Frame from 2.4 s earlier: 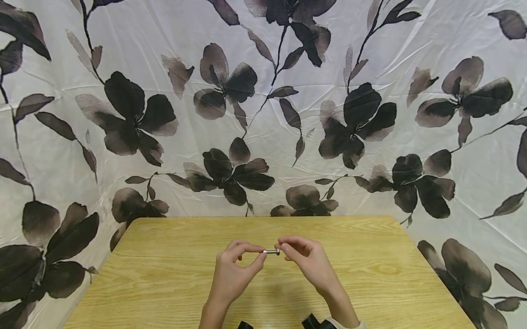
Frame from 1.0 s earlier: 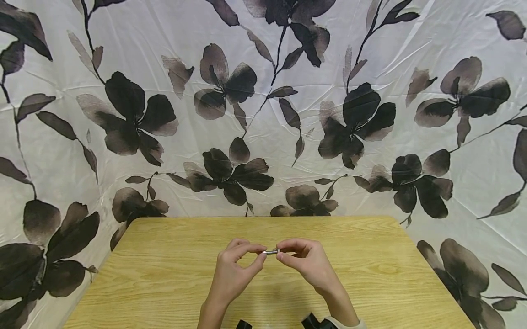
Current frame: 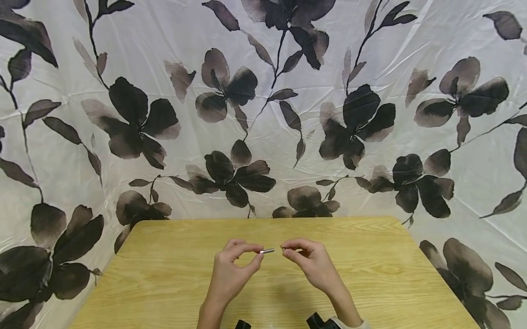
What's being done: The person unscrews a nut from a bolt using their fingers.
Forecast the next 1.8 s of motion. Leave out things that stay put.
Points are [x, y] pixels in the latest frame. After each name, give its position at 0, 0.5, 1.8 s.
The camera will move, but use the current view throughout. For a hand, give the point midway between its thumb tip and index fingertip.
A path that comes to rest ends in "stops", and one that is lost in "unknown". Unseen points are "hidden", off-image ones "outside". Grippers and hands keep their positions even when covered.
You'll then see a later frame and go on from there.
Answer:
silver bolt: [267, 251] [264, 257] [269, 283]
small metal nut: [284, 249] [284, 258] [279, 282]
left hand: [257, 250] [253, 257] [259, 282]
right hand: [274, 248] [274, 258] [270, 281]

